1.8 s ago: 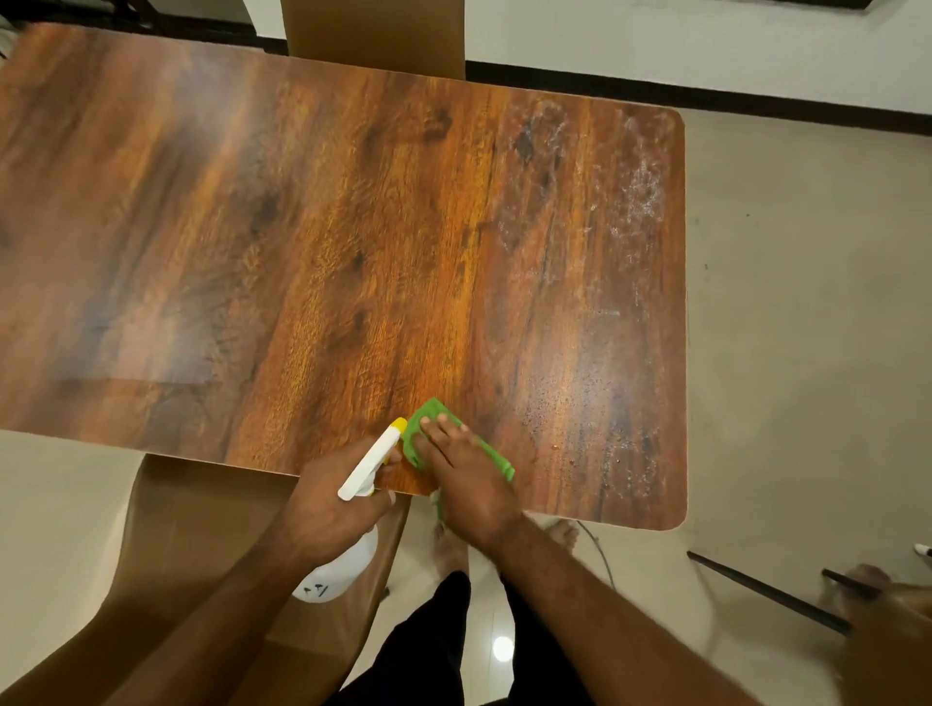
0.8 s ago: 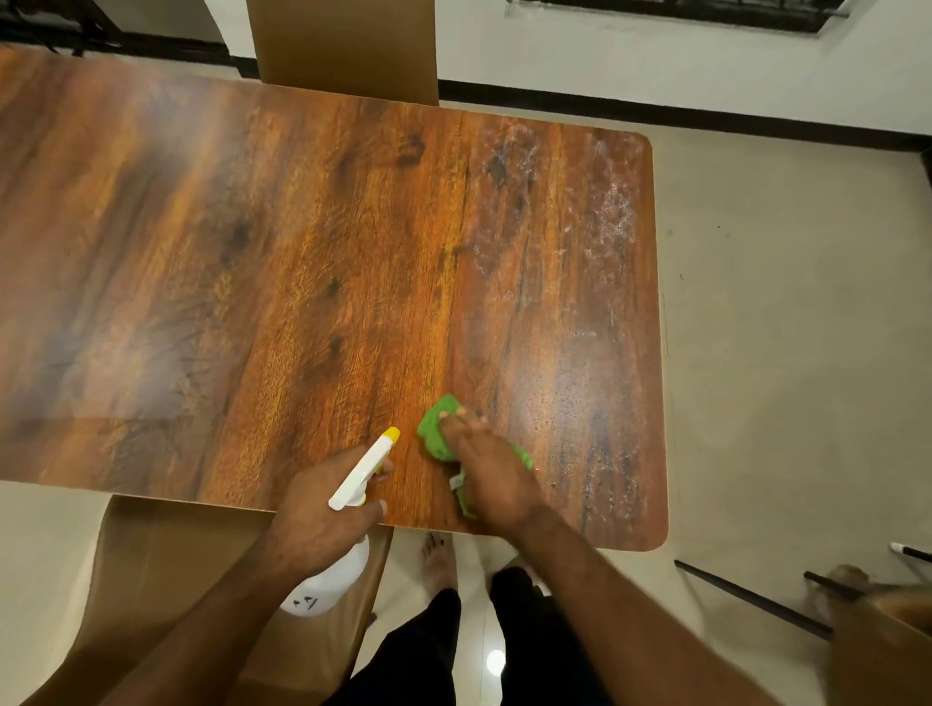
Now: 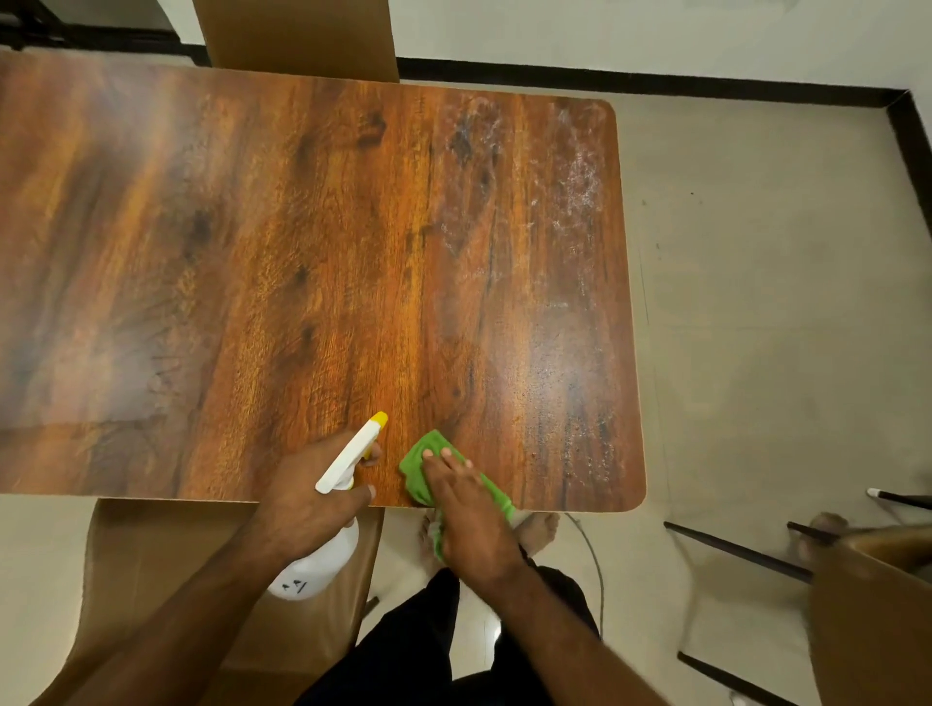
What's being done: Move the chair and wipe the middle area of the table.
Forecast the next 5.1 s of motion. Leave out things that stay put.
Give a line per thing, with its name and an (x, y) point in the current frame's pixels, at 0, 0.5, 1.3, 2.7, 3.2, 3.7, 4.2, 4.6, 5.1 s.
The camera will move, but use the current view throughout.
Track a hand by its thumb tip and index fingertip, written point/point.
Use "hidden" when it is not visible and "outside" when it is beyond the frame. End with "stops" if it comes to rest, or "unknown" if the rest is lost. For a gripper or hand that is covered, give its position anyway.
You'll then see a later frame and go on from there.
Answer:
white spray bottle with yellow nozzle: (326, 520) (338, 529) (364, 544) (468, 544) (465, 538) (426, 494) (406, 486) (397, 459) (390, 424)
green cleaning cloth: (450, 483) (506, 481) (543, 499) (622, 415) (604, 432) (591, 412) (568, 406) (564, 384) (532, 374)
left hand: (367, 493)/(378, 446) (380, 504)/(392, 458) (409, 518)/(419, 482) (501, 514)/(509, 473) (498, 508)/(507, 464) (461, 466)/(473, 430) (443, 462)/(456, 423) (434, 438)/(446, 397) (431, 403)/(438, 366)
right hand: (450, 520)/(430, 450) (507, 507)/(491, 440) (541, 532)/(526, 462) (622, 431)/(604, 376) (602, 453)/(585, 394) (591, 428)/(576, 372) (563, 420)/(548, 366) (561, 393)/(551, 342) (527, 389)/(511, 335)

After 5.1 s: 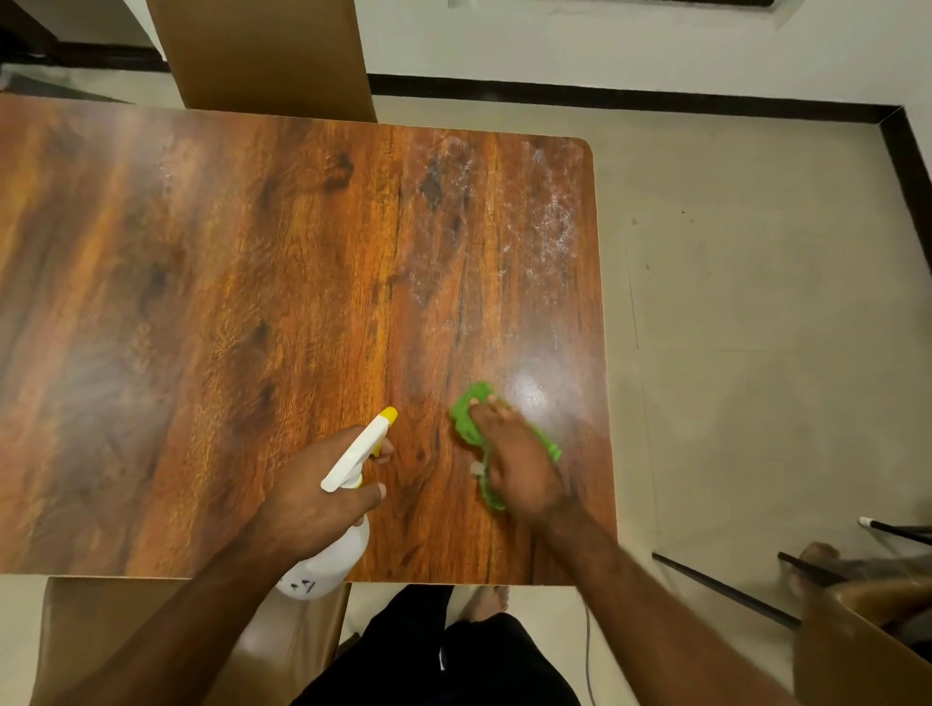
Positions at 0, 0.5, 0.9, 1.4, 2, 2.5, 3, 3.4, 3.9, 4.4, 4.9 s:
white spray bottle with yellow nozzle: (335, 517) (314, 494) (307, 479) (301, 461) (288, 446) (283, 429) (291, 429) (305, 430) (322, 444) (374, 459) (424, 484)
green cleaning cloth: (499, 438) (465, 438) (444, 424) (426, 430) (405, 370) (417, 300) (451, 318) (471, 348) (502, 368) (523, 393) (551, 416)
left hand: (382, 489)/(390, 449) (355, 471)/(365, 430) (348, 453)/(356, 413) (339, 437)/(345, 399) (326, 423)/(330, 383) (324, 409)/(326, 370) (330, 410)/(334, 373) (344, 410)/(349, 373) (361, 423)/(370, 386) (410, 435)/(417, 400) (455, 459)/(463, 423)
right hand: (495, 453)/(477, 397) (466, 454)/(436, 404) (440, 443)/(413, 388) (422, 465)/(377, 421) (404, 377)/(366, 329) (413, 310)/(392, 261) (444, 326)/(430, 273) (468, 357)/(448, 305) (500, 378)/(479, 326) (521, 406)/(498, 350) (548, 429)/(523, 374)

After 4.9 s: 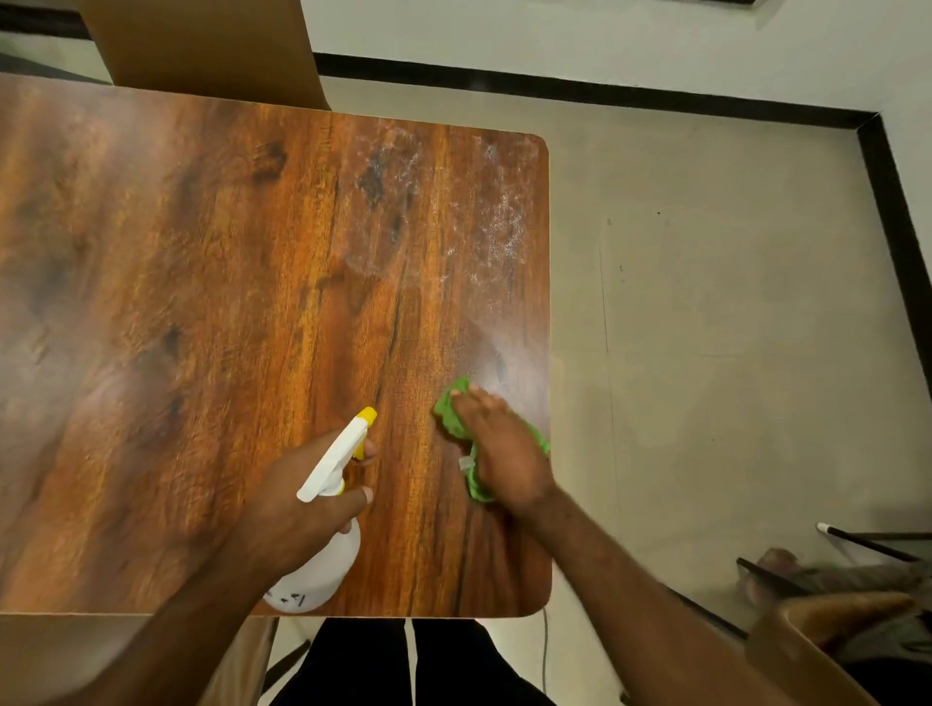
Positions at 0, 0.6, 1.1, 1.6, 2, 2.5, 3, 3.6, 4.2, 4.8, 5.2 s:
white spray bottle with yellow nozzle: (322, 523) (354, 515) (355, 499) (348, 492) (332, 483) (307, 436) (285, 392) (260, 384) (240, 381) (209, 374) (194, 367)
green cleaning cloth: (486, 437) (543, 401) (545, 366) (523, 371) (503, 365) (533, 364) (493, 342) (482, 313) (404, 337) (417, 301) (394, 293)
left hand: (363, 492)/(372, 453) (392, 488)/(404, 448) (396, 473)/(406, 430) (389, 463)/(396, 419) (373, 455)/(377, 408) (355, 417)/(365, 373) (332, 376)/(342, 337) (309, 368)/(318, 330) (286, 364)/(296, 323) (258, 357)/(265, 316) (245, 349)/(248, 305)
right hand: (485, 449)/(457, 391) (541, 415)/(522, 355) (538, 376)/(535, 312) (510, 383)/(505, 317) (491, 375)/(480, 313) (525, 375)/(529, 315) (491, 352)/(479, 293) (477, 321)/(470, 262) (399, 355)/(373, 299) (406, 309)/(400, 251) (380, 301)/(378, 245)

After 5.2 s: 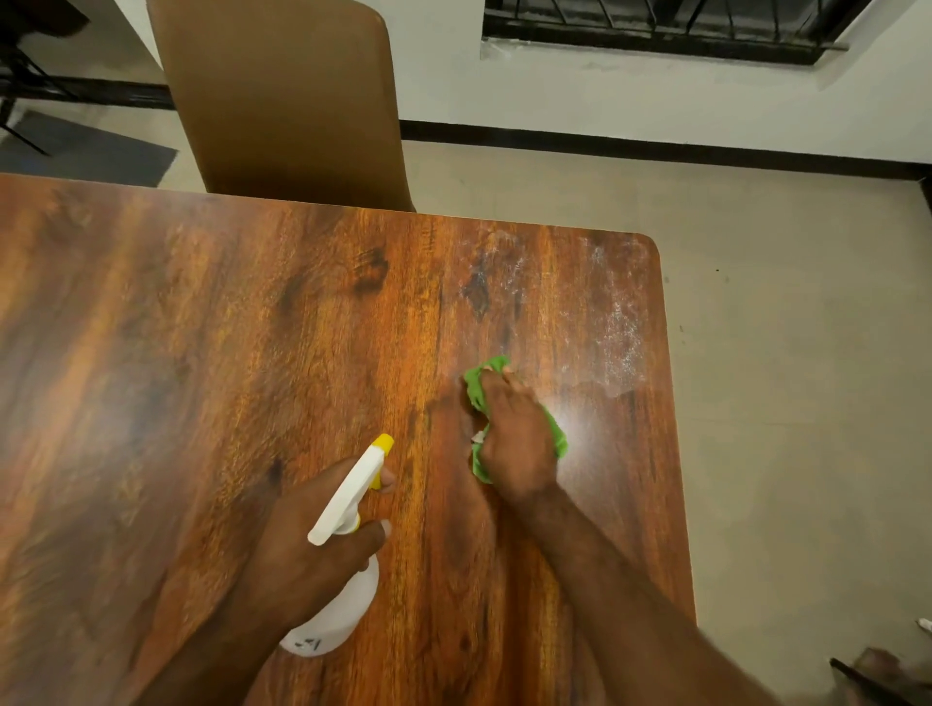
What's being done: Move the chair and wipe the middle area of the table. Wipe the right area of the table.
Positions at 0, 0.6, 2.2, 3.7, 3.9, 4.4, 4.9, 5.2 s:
white spray bottle with yellow nozzle: (336, 559) (328, 552) (458, 610) outside hidden outside outside outside
green cleaning cloth: (510, 419) (419, 410) (668, 421) outside outside outside outside outside
left hand: (384, 526)/(389, 477) (378, 516)/(379, 469) (510, 575)/(486, 504) outside unknown
right hand: (493, 426)/(493, 368) (400, 426)/(389, 362) (666, 425)/(671, 366) outside outside outside/(920, 596) outside outside

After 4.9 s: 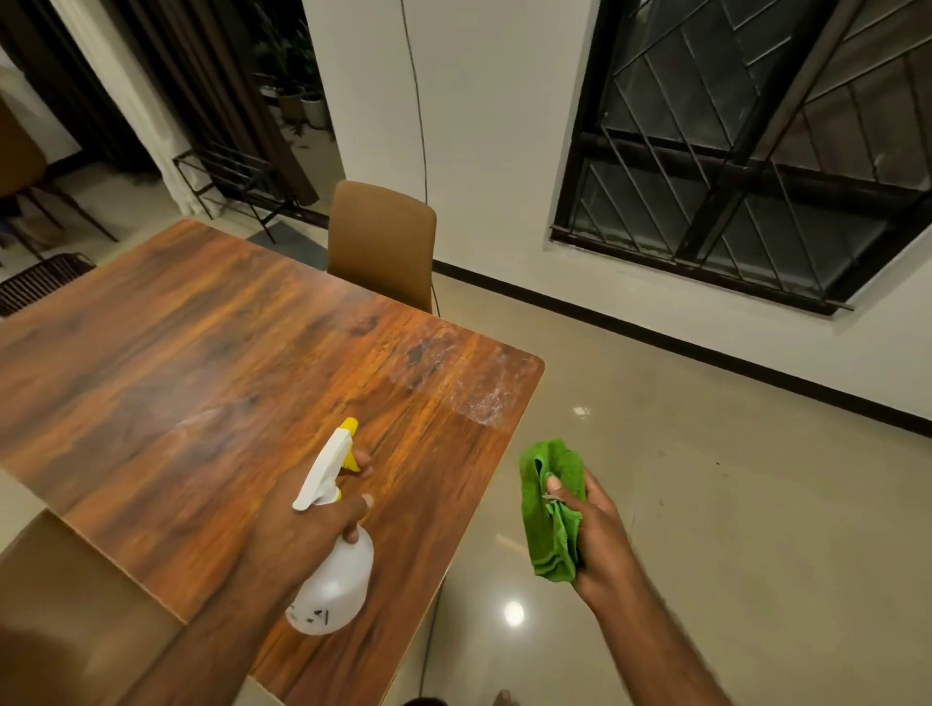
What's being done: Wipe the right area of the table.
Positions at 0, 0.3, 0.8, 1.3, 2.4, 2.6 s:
white spray bottle with yellow nozzle: (328, 539) (357, 512) (435, 479) (452, 460) (491, 449) (482, 449)
green cleaning cloth: (553, 509) (568, 484) (571, 395) (588, 356) (586, 348) (574, 350)
left hand: (372, 491)/(366, 450) (398, 473)/(384, 412) (450, 464)/(461, 438) (472, 445)/(463, 429) (495, 429)/(489, 425) (490, 429)/(483, 420)
right hand: (547, 483)/(552, 455) (561, 458)/(563, 434) (560, 378)/(557, 363) (576, 343)/(569, 332) (572, 338)/(560, 331) (560, 340)/(549, 332)

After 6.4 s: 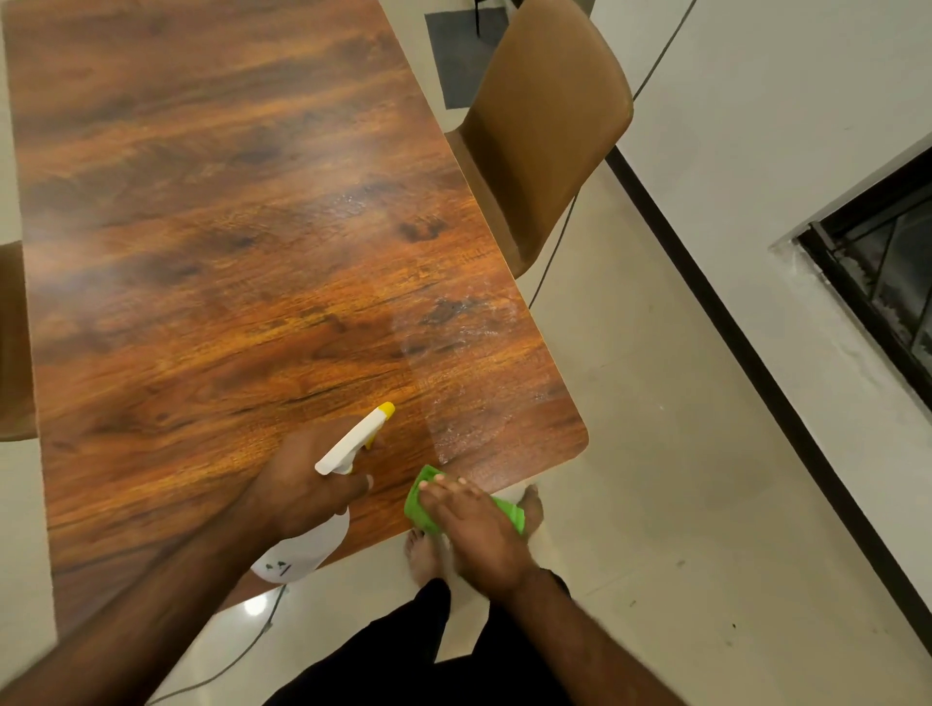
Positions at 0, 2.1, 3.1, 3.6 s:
green cleaning cloth: (459, 508) (481, 483) (554, 429) (563, 428)
right hand: (455, 533)/(426, 491) (492, 502)/(443, 450) (560, 446)/(539, 395) (566, 440)/(552, 390)

